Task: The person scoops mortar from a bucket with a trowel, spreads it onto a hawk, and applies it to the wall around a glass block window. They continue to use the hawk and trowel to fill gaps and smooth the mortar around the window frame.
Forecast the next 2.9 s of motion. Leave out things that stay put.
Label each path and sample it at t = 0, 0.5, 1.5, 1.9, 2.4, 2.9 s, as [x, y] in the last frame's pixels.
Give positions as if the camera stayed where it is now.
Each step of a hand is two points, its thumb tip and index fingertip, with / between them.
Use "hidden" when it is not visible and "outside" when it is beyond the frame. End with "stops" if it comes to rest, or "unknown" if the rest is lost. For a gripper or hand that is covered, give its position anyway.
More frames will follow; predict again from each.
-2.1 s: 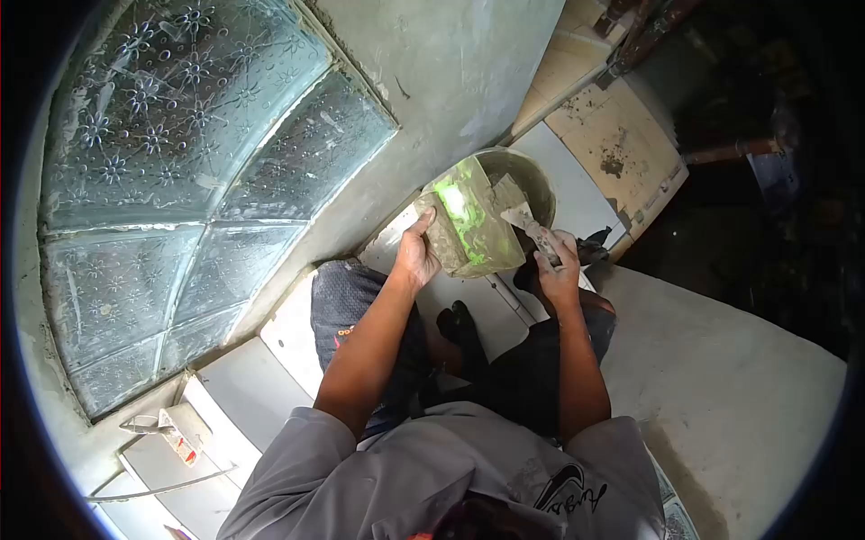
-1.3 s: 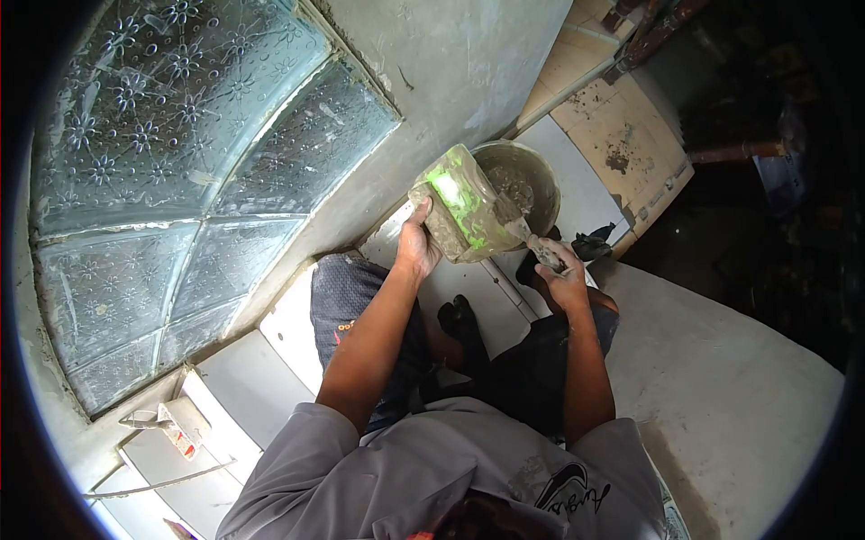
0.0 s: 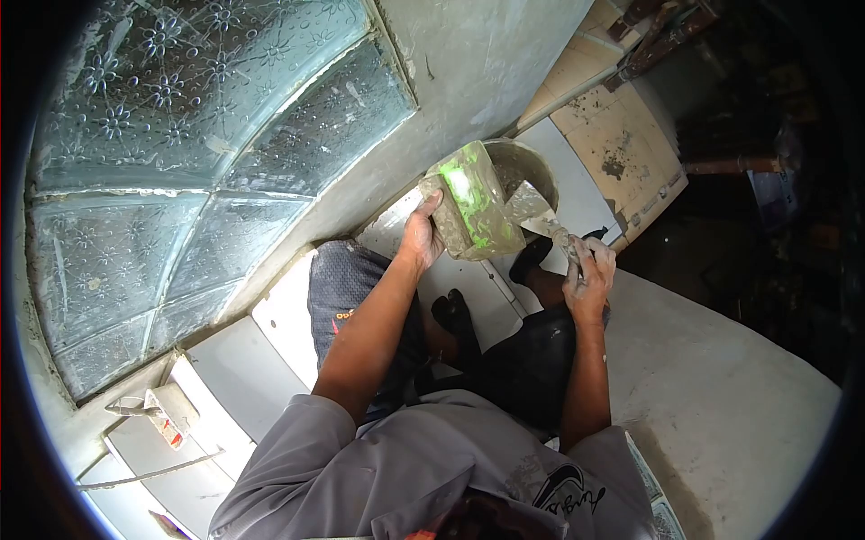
green plastering hawk: [473, 202] [474, 208] [478, 212] [469, 222] [345, 355] hidden
small mortar-covered trowel: [550, 227] [549, 228] [529, 198] [533, 201] [471, 323] hidden
left hand: [439, 191]/[454, 188] [442, 191]/[458, 190] [444, 194]/[459, 193] [432, 210]/[451, 207] [324, 388]/[338, 315] unknown
right hand: [576, 262]/[575, 237] [582, 259]/[574, 236] [532, 218]/[540, 202] [536, 203]/[542, 190] [415, 428]/[387, 420] unknown

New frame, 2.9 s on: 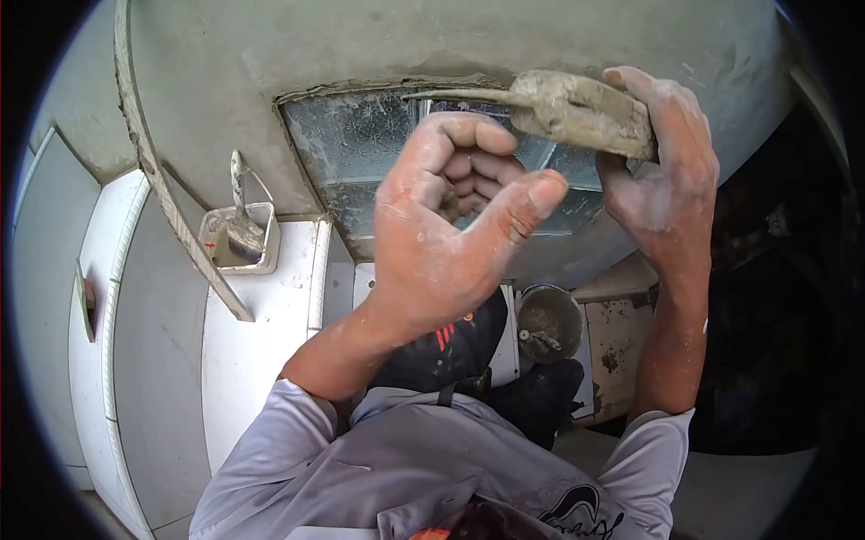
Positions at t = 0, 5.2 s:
green plastering hawk: [561, 111] [335, 68]
left hand: [552, 187]/[501, 134] [299, 44]/outside
right hand: [618, 142]/[618, 69] [367, 34]/outside

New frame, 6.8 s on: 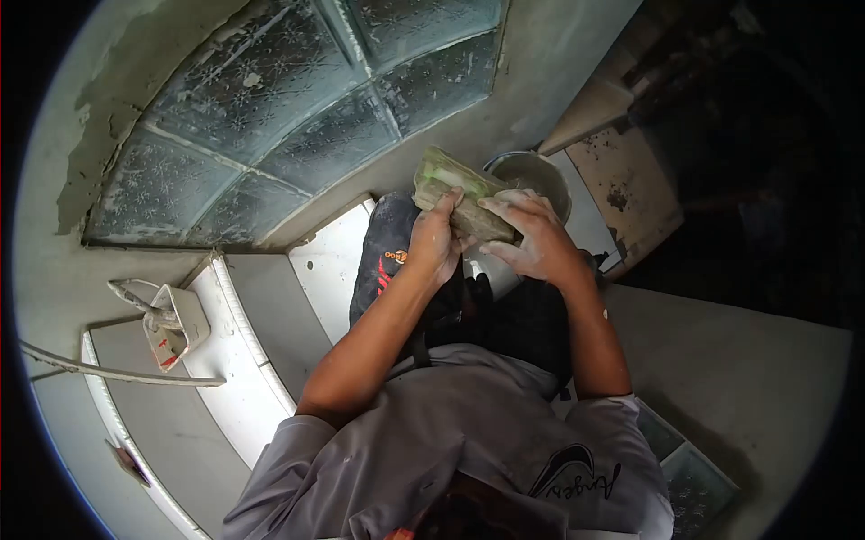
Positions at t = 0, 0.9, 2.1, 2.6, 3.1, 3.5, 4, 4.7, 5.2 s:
green plastering hawk: [464, 196] [492, 206] [501, 187] [508, 183] [510, 183] [488, 197] [128, 345] hidden [43, 251]
small mortar-covered trowel: [495, 242] [528, 212] [554, 195] [542, 204] [540, 214] hidden hidden [461, 289] [461, 289]
left hand: [455, 188]/[463, 188] [477, 198]/[476, 205] [486, 168]/[496, 177] [491, 163]/[503, 171] [488, 164]/[503, 173] [424, 178]/[462, 168] [124, 388]/[125, 315] [80, 359]/[81, 303] [107, 303]/[120, 264]
right hand: [498, 231]/[499, 193] [532, 214]/[534, 214] [572, 204]/[569, 199] [561, 218]/[559, 200] [550, 214]/[548, 203] [583, 161]/[583, 144] [262, 478]/[200, 456] unknown

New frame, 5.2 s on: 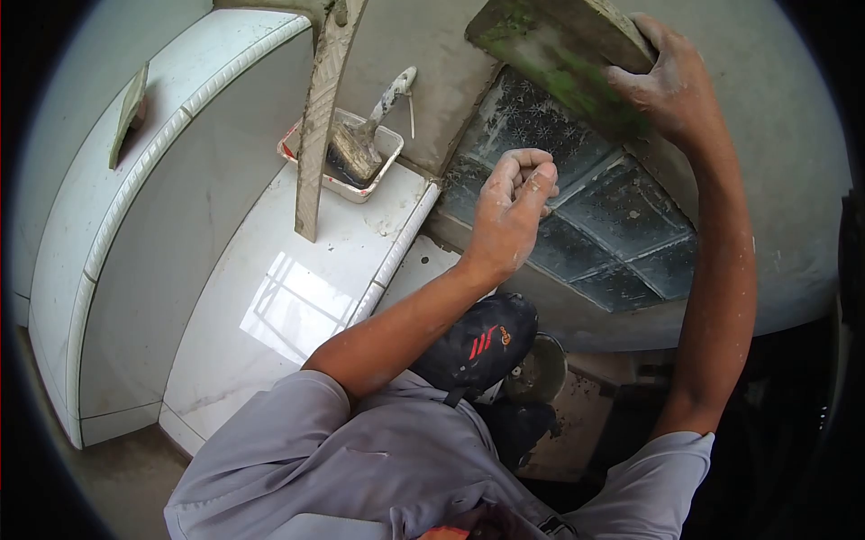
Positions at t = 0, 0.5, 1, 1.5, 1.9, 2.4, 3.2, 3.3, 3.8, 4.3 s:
green plastering hawk: [568, 54] [589, 59] [648, 54] [557, 56] [589, 62] [658, 108] [679, 130] [639, 120] [654, 124] [645, 106]
left hand: [549, 166]/[547, 159] [534, 148]/[533, 143] [536, 153]/[534, 148] [533, 150]/[529, 145] [520, 142]/[515, 135] [527, 138]/[522, 129] [547, 162]/[541, 152] [550, 167]/[543, 157] [533, 159]/[528, 151] [507, 139]/[504, 130]
right hand: [613, 73]/[619, 35] [634, 72]/[649, 40] [645, 50]/[668, 24] [608, 68]/[619, 40] [644, 67]/[649, 39] [694, 123]/[711, 93] [698, 143]/[718, 109] [679, 141]/[698, 109] [675, 132]/[696, 113] [661, 113]/[688, 106]

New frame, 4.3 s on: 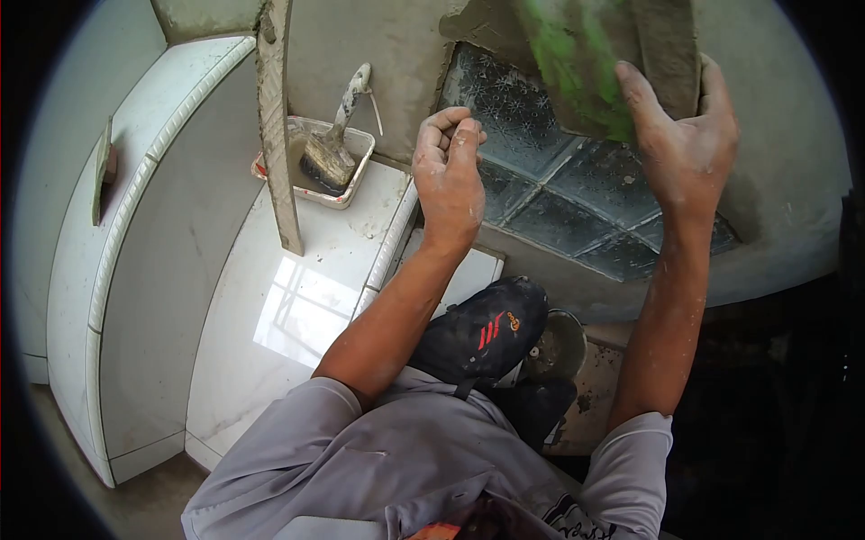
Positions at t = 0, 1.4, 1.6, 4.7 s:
green plastering hawk: [608, 57] [787, 214] [726, 164] [542, 37]
left hand: [467, 121]/[465, 112] [535, 148]/[528, 135] [569, 160]/[562, 143] outside
right hand: [627, 61]/[660, 49] [776, 220]/[792, 229] [747, 192]/[771, 176] [606, 36]/outside

